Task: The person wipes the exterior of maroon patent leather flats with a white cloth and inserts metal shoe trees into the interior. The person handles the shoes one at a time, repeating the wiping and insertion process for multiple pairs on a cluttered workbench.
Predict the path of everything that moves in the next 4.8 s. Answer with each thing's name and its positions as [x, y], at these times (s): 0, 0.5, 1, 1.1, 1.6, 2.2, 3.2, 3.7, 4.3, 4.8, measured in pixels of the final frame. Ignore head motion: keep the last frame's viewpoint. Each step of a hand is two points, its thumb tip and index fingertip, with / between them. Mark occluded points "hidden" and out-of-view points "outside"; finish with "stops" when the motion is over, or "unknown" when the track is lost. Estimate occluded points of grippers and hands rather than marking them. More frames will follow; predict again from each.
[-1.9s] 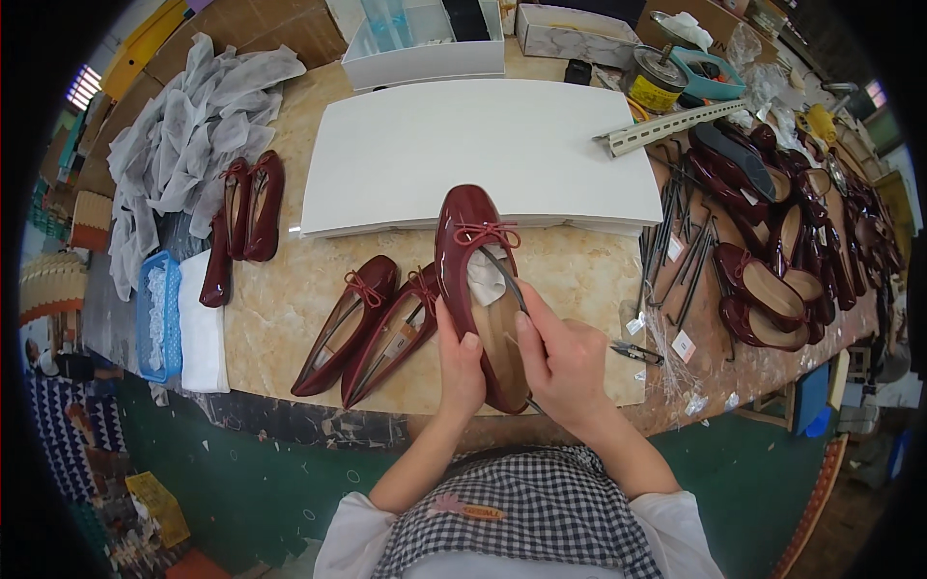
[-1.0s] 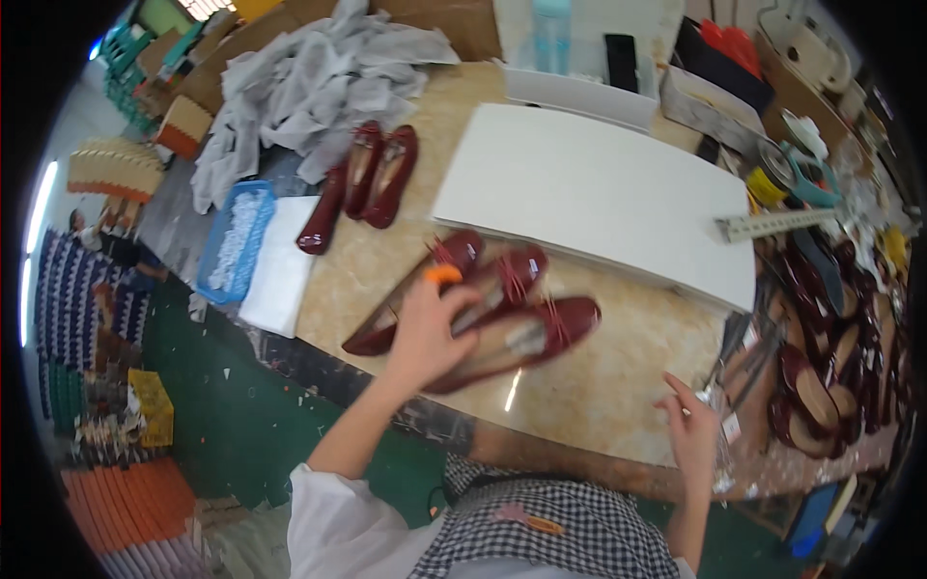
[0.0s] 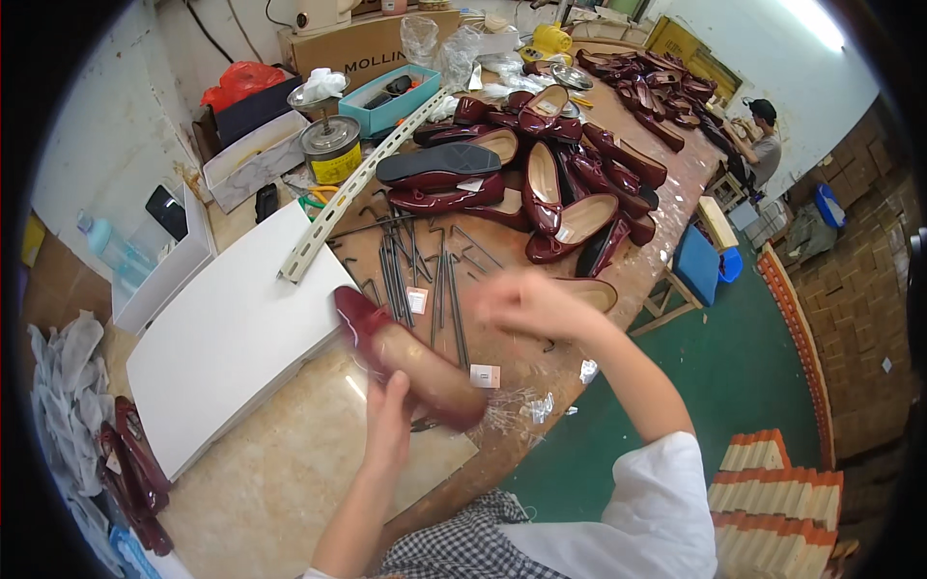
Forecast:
maroon patent flat: [410, 359] [272, 472] [251, 520] [251, 519] [242, 526] [235, 519] stops
maroon patent flat: [542, 185] [524, 177] [270, 495] [258, 495] [268, 495] stops
maroon patent flat: [572, 227] [558, 242] [360, 494] [362, 470] [379, 442] [361, 431] [361, 431] [357, 419] [305, 447] [305, 447]
white tissue paper sheet: hidden hidden hidden hidden [229, 341] [228, 340] [321, 482] [333, 421] [317, 416] [317, 416]
white tissue paper sheet: hidden hidden hidden hidden hidden hidden [230, 342] [230, 342] [223, 350] [286, 384]
left hand: [394, 375]/[383, 351] [263, 488]/[265, 469] [256, 505]/[237, 492] [272, 505]/[246, 492] [266, 521]/[242, 502] [233, 346]/[213, 323] [315, 455]/[301, 426] [437, 481]/[410, 465] [241, 358]/[211, 328] [354, 488]/[355, 472]
right hand: [493, 294]/[494, 284] [535, 208]/[542, 208] [353, 440]/[340, 439] [336, 434]/[314, 428] [410, 446]/[394, 420] [421, 435]/[412, 394] [367, 492]/[325, 438] [367, 417]/[342, 399] [380, 410]/[366, 382] [364, 440]/[346, 420]

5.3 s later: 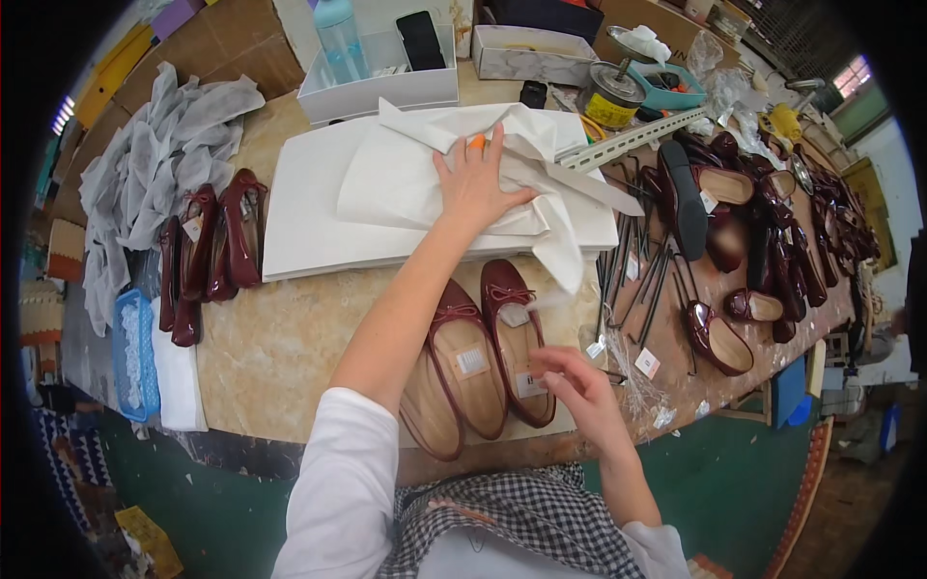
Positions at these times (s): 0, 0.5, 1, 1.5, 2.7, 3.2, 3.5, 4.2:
maroon patent flat: [429, 398] [429, 398] [429, 398] [429, 398] [429, 398] [408, 364] [410, 368] [422, 369]
maroon patent flat: [466, 359] [466, 359] [466, 359] [458, 342] stops
white tissue paper sheet: [463, 188] [523, 350] [476, 360] [453, 345] [459, 321] stops
white tissue paper sheet: hidden [435, 188] [435, 188] [435, 188] [497, 394] [432, 381] [419, 372] [414, 368]
left hand: [521, 176]/[509, 131] [546, 465]/[541, 444] [457, 349]/[464, 317] [522, 424]/[501, 393] [456, 384]/[454, 361] [472, 439]/[463, 427] [477, 445]/[468, 442] [428, 419]/[489, 367]
right hand: [549, 376]/[537, 352] [562, 353]/[532, 332] [494, 368]/[497, 307] [471, 342]/[471, 309] [486, 366]/[474, 317] [430, 375]/[414, 354] [419, 366]/[403, 328] [461, 437]/[425, 430]

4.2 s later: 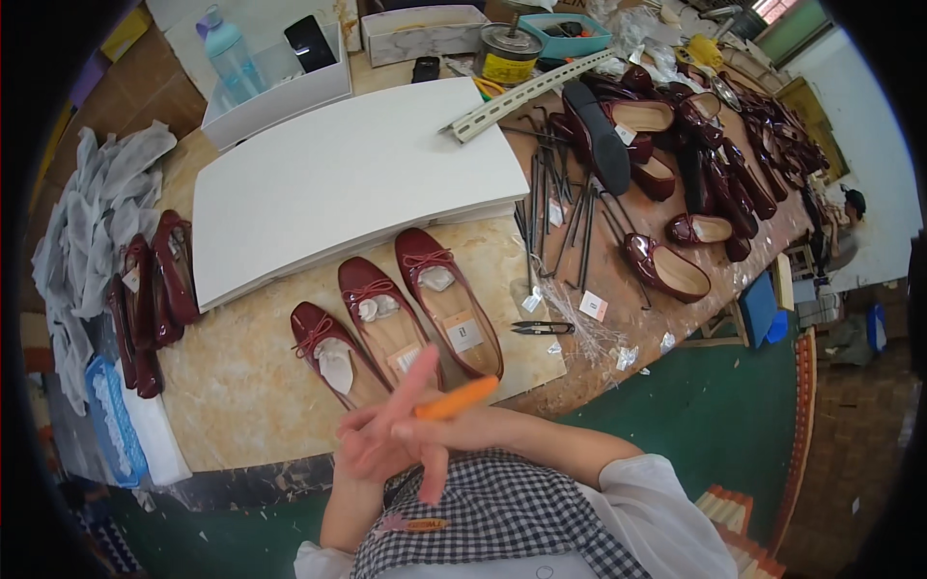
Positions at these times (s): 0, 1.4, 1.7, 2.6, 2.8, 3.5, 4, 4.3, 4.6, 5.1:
maroon patent flat: [340, 362] [340, 318] [331, 310] [268, 390] stops
maroon patent flat: [387, 323] [387, 323] [387, 323] [387, 323] [381, 348] [357, 344] [349, 333] [342, 315] [338, 324] [338, 352]
white tissue paper sheet: [378, 307] [378, 307] [378, 307] [378, 307] [365, 316] [344, 307] [336, 293] [332, 278] [333, 287] [327, 306]
white tissue paper sheet: [333, 362] [329, 305] [326, 307] [253, 368] stops
thin black shoe tree rod: hidden [535, 196] [369, 313] [263, 412] stops
thin black shoe tree rod: hidden hidden hidden [593, 221] [584, 238] [580, 240] [577, 230] [393, 326] [377, 326] [348, 359]
left hand: [352, 410]/[413, 346] [291, 363]/[338, 326] [294, 358]/[319, 317] [350, 367]/[316, 334] [353, 361]/[341, 333] [312, 364]/[372, 342] [307, 360]/[360, 337] [312, 346]/[345, 318] [332, 356]/[347, 322] [327, 379]/[341, 361]
right hand: [396, 422]/[365, 423] [531, 233]/[535, 195] [404, 364]/[387, 331] [589, 253]/[596, 233] [601, 255]/[597, 232] [569, 251]/[586, 251] [573, 261]/[579, 250] [440, 379]/[422, 336] [404, 362]/[388, 329] [420, 350]/[412, 318]

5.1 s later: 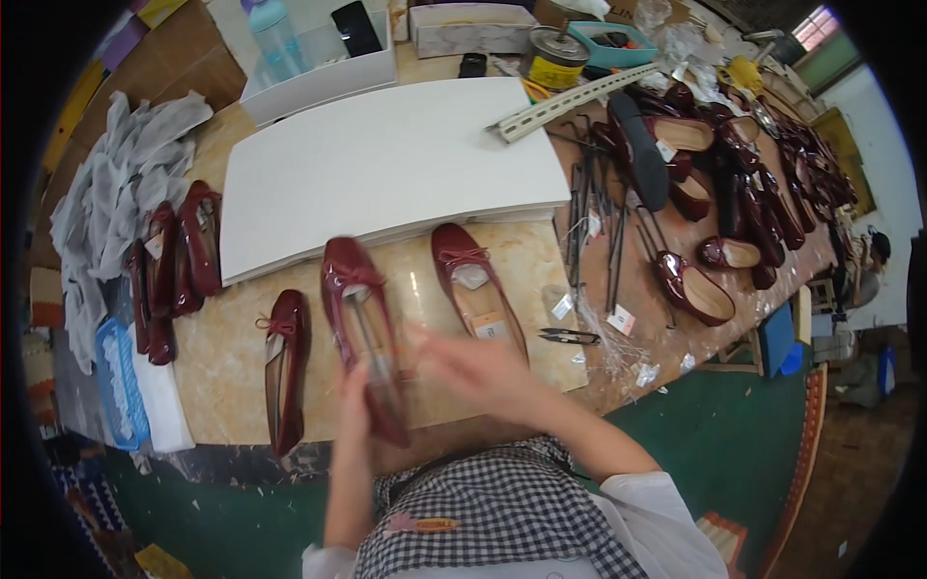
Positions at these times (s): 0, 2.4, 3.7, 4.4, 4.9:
maroon patent flat: [287, 371] [284, 356] hidden [135, 283] [135, 283]
maroon patent flat: [364, 340] [330, 337] hidden [159, 266] [159, 266]
maroon patent flat: [478, 294] [364, 374] hidden [184, 267] [184, 267]
maroon patent flat: hidden hidden [602, 371] [465, 388] [484, 375]
maroon patent flat: hidden hidden [549, 302] [498, 322] [511, 309]
left hand: [348, 365]/[363, 349] [323, 393]/[309, 368] [435, 368]/[422, 307] [379, 397]/[358, 353] [506, 433]/[530, 414]
right hand: [448, 346]/[444, 314] [590, 328]/[585, 314] [619, 323]/[603, 296] [537, 296]/[527, 292] [552, 320]/[546, 296]

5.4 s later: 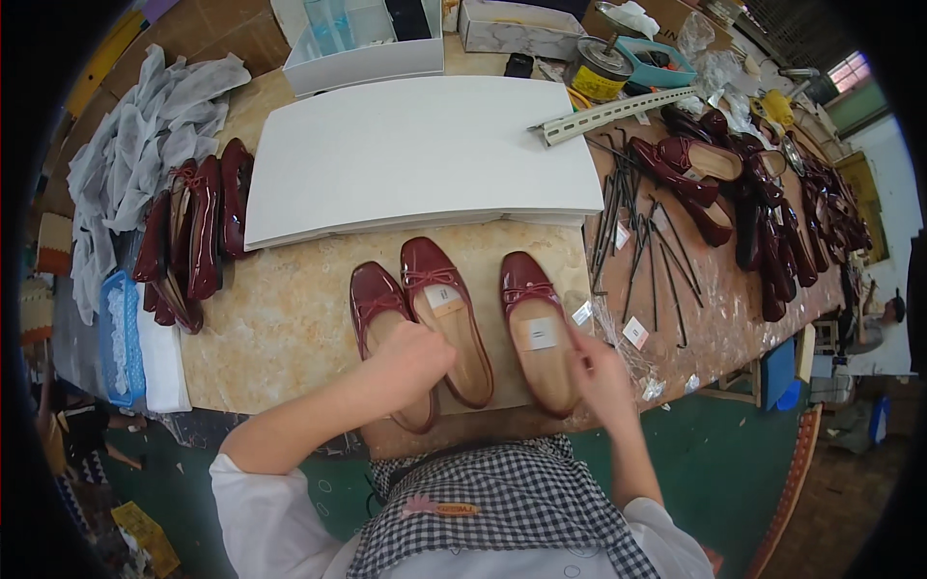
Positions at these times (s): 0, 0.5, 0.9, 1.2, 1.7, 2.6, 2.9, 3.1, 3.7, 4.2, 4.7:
maroon patent flat: [446, 321] [433, 295] [433, 295] [433, 295] [433, 295] [433, 295] [433, 295] [434, 316] [445, 318] [447, 310] [447, 310]
maroon patent flat: [539, 333] [506, 332] [506, 332] [507, 333] [505, 330] [511, 338] [511, 338] [511, 338] [511, 338] [506, 328] [507, 321]
white tissue paper sheet: [423, 156] [418, 155] [502, 354] [568, 286] [504, 314] hidden hidden hidden hidden [502, 300] [504, 300]
white tissue paper sheet: hidden hidden [424, 158] [424, 158] [424, 158] [519, 389] [470, 329] [496, 275] [437, 296] [442, 283] [442, 283]
white tissue paper sheet: hidden hidden hidden hidden hidden [414, 157] [414, 157] [414, 157] [414, 157] [403, 157] [499, 409]
left hand: [438, 375]/[438, 361] [447, 175]/[435, 169] [471, 324]/[472, 300] [527, 339]/[512, 299] [547, 429]/[516, 375] [510, 382]/[511, 377] [442, 315]/[455, 288] [484, 342]/[456, 311] [511, 407]/[477, 372] [416, 160]/[404, 130] [468, 358]/[467, 342]
right hand: [573, 351]/[574, 323] [564, 346]/[573, 306] [525, 367]/[537, 300] [557, 328]/[562, 277] [507, 316]/[512, 279] [528, 346]/[512, 312] [477, 343]/[481, 290] [485, 305]/[484, 265] [446, 294]/[445, 250] [513, 315]/[507, 289] [482, 358]/[457, 322]

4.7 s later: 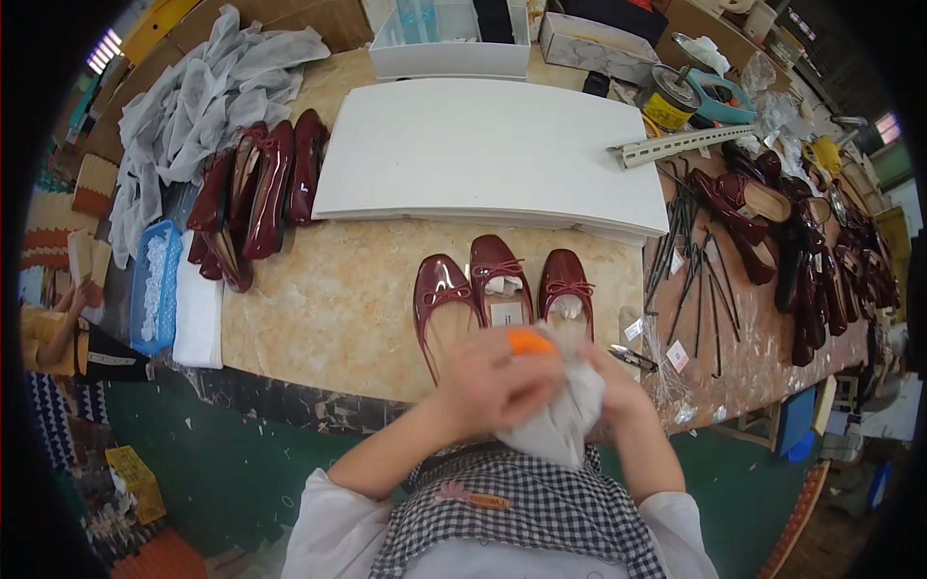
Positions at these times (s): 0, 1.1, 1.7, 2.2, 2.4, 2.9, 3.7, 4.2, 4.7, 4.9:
maroon patent flat: [446, 316] [451, 324] [451, 327] [473, 287] [478, 286] [469, 269] [402, 315] [362, 305] stops
maroon patent flat: [501, 292] [501, 292] [501, 292] [501, 292] [501, 292] [501, 292] [501, 292] [492, 310] [481, 282] [477, 284]
white tissue paper sheet: [503, 285] [503, 285] [503, 285] [503, 285] [503, 285] [503, 285] [503, 285] [493, 267] [489, 246] [484, 247]
white tissue paper sheet: [558, 405] [443, 309] [442, 292] [479, 243] [483, 242] [474, 227] hidden hidden hidden hidden
thin black shoe tree rod: hidden hidden [710, 295] [720, 316] [724, 327] [516, 293] [415, 325] [350, 320] stops
thin black shoe tree rod: hidden hidden hidden hidden hidden hidden hidden [694, 285] [516, 305] [508, 298]
left hand: [544, 351]/[546, 335] [505, 413]/[494, 405] [417, 353]/[410, 315] [449, 300]/[477, 290] [437, 294]/[476, 281] [421, 286]/[465, 270] [393, 318]/[382, 300] [444, 318]/[477, 310] [475, 324]/[460, 285] [464, 324]/[458, 284]
right hand: [549, 355]/[528, 318] [455, 295]/[456, 257] [694, 316]/[705, 311] [711, 328]/[694, 300] [722, 322]/[719, 314] [548, 345]/[540, 307] [644, 295]/[645, 284] [674, 303]/[676, 294] [542, 367]/[535, 328] [532, 354]/[522, 318]

